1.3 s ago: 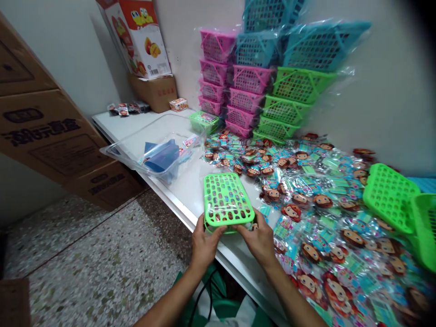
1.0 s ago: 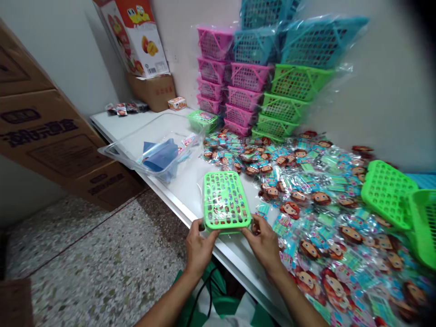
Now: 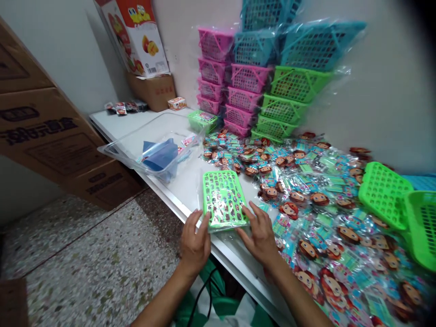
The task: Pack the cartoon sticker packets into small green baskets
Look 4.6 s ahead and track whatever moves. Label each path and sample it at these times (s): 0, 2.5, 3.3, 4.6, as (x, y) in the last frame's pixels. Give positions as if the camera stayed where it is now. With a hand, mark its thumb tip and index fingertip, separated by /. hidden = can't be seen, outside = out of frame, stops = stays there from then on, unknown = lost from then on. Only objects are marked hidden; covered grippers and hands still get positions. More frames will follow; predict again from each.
pink cartoon label card: hidden (190, 154) (243, 261) (231, 255)
right hand: (240, 227)/(245, 207) (195, 149)/(196, 148) (254, 253)/(257, 259) (240, 238)/(237, 244)

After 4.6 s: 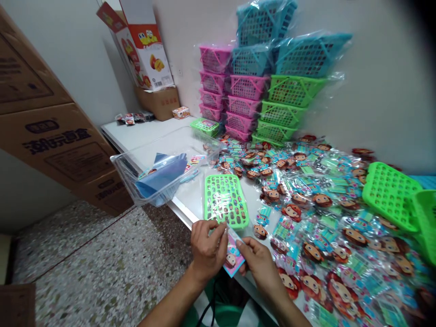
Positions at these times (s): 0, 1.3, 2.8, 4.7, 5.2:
green lidded basket in clear wrap: (225, 202) (224, 200) (232, 202) (206, 113) (204, 115)
pink cartoon label card: (232, 253) (228, 211) (234, 201) (208, 108) (207, 109)
clear plastic tray with blue bags: (164, 168) (164, 168) (164, 168) (164, 168) (151, 166)
left hand: (223, 233)/(227, 225) (223, 232)/(227, 225) (221, 206)/(221, 203) (221, 111)/(214, 115) (173, 165)/(179, 160)
right hand: (240, 237)/(238, 244) (232, 256)/(228, 235) (252, 217)/(252, 205) unknown

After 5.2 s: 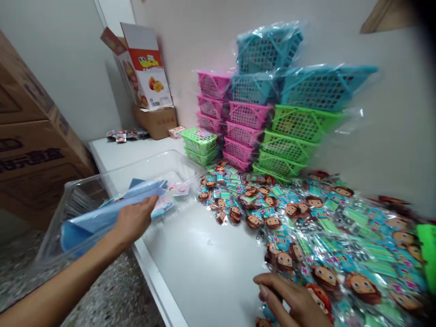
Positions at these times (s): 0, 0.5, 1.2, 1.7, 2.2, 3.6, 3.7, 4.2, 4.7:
clear plastic tray with blue bags: (121, 207) (110, 210) (112, 210) (124, 205) (123, 207) (120, 204) (120, 206) (129, 199) (132, 199)
pile of cartoon sticker packets: (313, 227) (289, 213) (290, 210) (311, 228) (310, 230) (323, 239) (318, 236) (301, 224) (304, 241)
left hand: (146, 212)/(158, 201) (146, 208)/(156, 195) (146, 209)/(156, 197) (166, 202)/(168, 192) (166, 200)/(169, 194) (171, 192)/(170, 191) (172, 192)/(170, 191) (177, 191)/(170, 179) (216, 276)/(215, 243)
right hand: (261, 288)/(252, 285) (196, 198)/(197, 179) (221, 180)/(218, 179) (307, 211)/(288, 206) (287, 213)/(283, 192) (292, 198)/(295, 187) (274, 187)/(282, 184) (206, 175)/(209, 173) (244, 203)/(242, 203)

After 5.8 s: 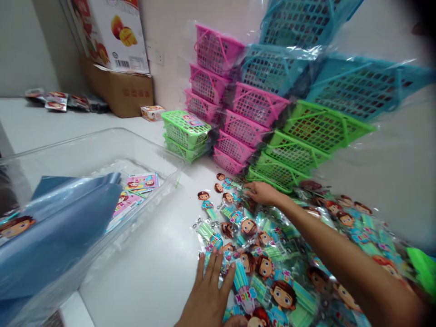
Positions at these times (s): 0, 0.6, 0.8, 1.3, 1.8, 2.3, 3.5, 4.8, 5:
empty green basket: hidden hidden outside outside outside outside (161, 298) outside outside
pile of cartoon sticker packets: (293, 254) (296, 261) (298, 281) outside outside stops
left hand: (239, 324)/(236, 267) (241, 318)/(241, 269) (240, 308)/(246, 268) outside outside/(281, 325) outside outside unknown

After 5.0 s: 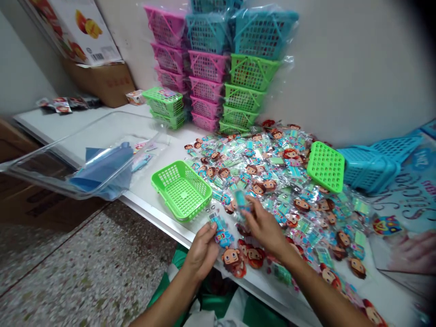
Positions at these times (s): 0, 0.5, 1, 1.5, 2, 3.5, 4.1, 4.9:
bunch of cartoon sticker packets: (226, 241) (223, 248) (220, 241) (221, 239) (227, 257) (237, 273) (221, 265) (215, 268)
left hand: (219, 224)/(222, 220) (216, 228)/(219, 226) (214, 224)/(213, 223) (219, 224)/(220, 221) (226, 235)/(226, 234) (233, 250)/(229, 259) (220, 242)/(224, 236) (219, 247)/(220, 237)
right hand: (245, 212)/(242, 202) (227, 225)/(224, 228) (225, 208)/(225, 212) (231, 198)/(236, 194) (247, 230)/(240, 229) (223, 306)/(220, 300) (244, 205)/(242, 202) (252, 273)/(247, 270)

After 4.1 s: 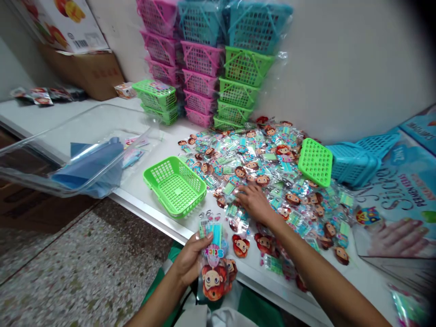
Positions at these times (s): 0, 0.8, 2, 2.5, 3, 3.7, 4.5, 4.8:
bunch of cartoon sticker packets: (216, 258) (210, 261) (218, 268) (207, 262) (205, 263) (211, 265) (212, 265) (207, 260)
left hand: (215, 236)/(219, 230) (213, 241)/(214, 231) (221, 250)/(225, 244) (207, 239)/(211, 232) (206, 243)/(210, 230) (209, 243)/(211, 231) (211, 246)/(214, 237) (207, 241)/(210, 235)
right hand: (238, 200)/(236, 196) (245, 264)/(241, 262) (220, 283)/(210, 273) (230, 194)/(224, 189) (241, 213)/(233, 205) (226, 238)/(221, 232) (227, 242)/(221, 241) (223, 205)/(225, 211)

